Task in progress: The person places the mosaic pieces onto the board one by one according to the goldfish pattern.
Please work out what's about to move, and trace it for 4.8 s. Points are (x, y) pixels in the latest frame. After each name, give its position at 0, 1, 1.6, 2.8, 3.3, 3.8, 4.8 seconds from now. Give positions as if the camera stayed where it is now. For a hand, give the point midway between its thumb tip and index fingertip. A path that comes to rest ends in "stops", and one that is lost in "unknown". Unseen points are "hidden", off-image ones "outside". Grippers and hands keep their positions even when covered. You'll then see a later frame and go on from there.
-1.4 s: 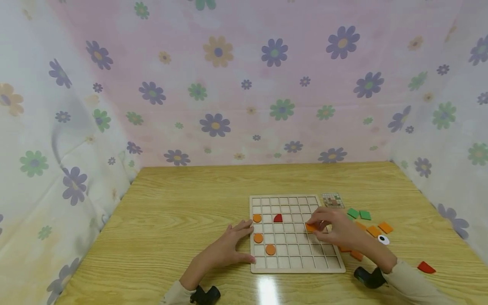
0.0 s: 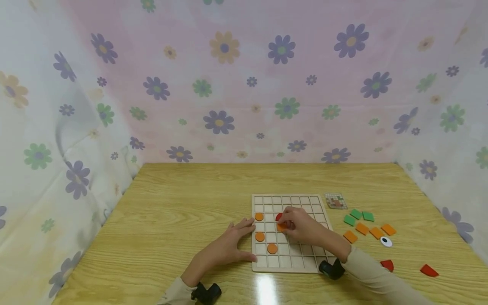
right hand: (284, 230) (287, 231) (308, 231) (360, 234) (385, 243) (387, 245) (381, 244)

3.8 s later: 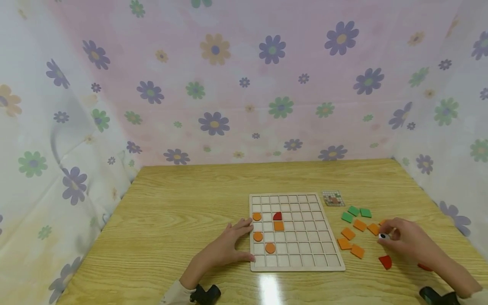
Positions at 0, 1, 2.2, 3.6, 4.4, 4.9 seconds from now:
white eye disc: (384, 237) (374, 238) (323, 225) (287, 235) (281, 236) (280, 236)
right hand: (384, 240) (378, 240) (326, 229) (289, 238) (283, 240) (283, 241)

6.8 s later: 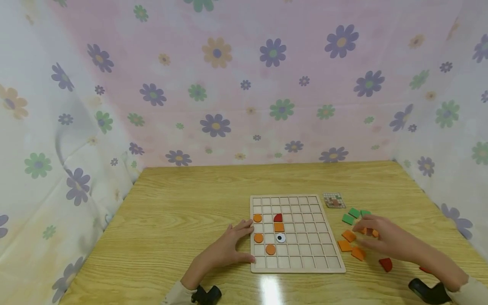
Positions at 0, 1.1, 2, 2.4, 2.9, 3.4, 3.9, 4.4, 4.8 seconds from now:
red quarter-circle tile: (387, 264) (378, 265) (371, 252) (357, 246) (327, 242) (303, 246) (288, 249) (284, 248) (282, 248)
right hand: (360, 240) (378, 268) (375, 255) (364, 249) (331, 246) (307, 250) (291, 253) (286, 253) (286, 254)

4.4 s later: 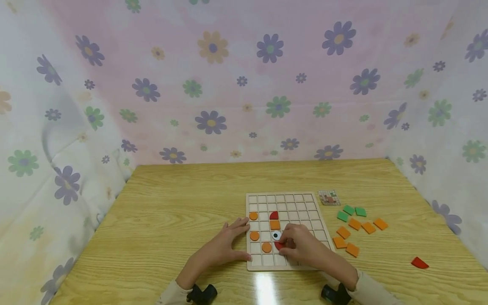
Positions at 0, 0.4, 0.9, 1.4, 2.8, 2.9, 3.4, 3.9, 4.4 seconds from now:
orange square tile: (352, 250) (352, 250) (352, 250) hidden (352, 249) (352, 249) (338, 242) (318, 241) (305, 244)
right hand: (282, 250) (282, 251) (285, 250) (314, 244) (355, 253) (355, 252) (340, 245) (320, 244) (306, 247)

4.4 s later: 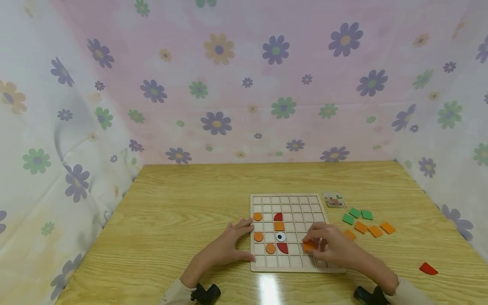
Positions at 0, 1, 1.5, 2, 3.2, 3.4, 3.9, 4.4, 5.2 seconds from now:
orange square tile: (309, 247) (294, 249) stops
orange square tile: (345, 246) (345, 246) (345, 246) hidden (345, 246) (346, 246) (345, 246) (346, 246) (327, 243)
right hand: (310, 250) (294, 254) (298, 253) (316, 245) (351, 248) (349, 249) (349, 250) (351, 248) (331, 246)

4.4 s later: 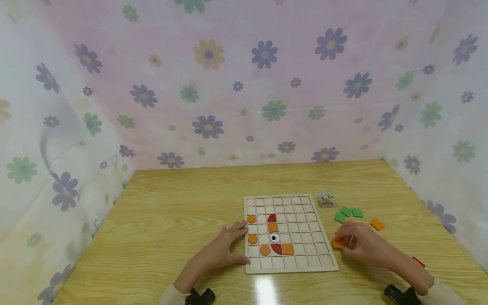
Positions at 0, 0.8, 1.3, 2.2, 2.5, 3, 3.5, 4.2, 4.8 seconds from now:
orange square tile: (338, 244) (319, 242) (308, 247) (299, 249) stops
right hand: (343, 246) (323, 245) (313, 250) (303, 254) (302, 254) (308, 248) (325, 240) (343, 237) (343, 236)

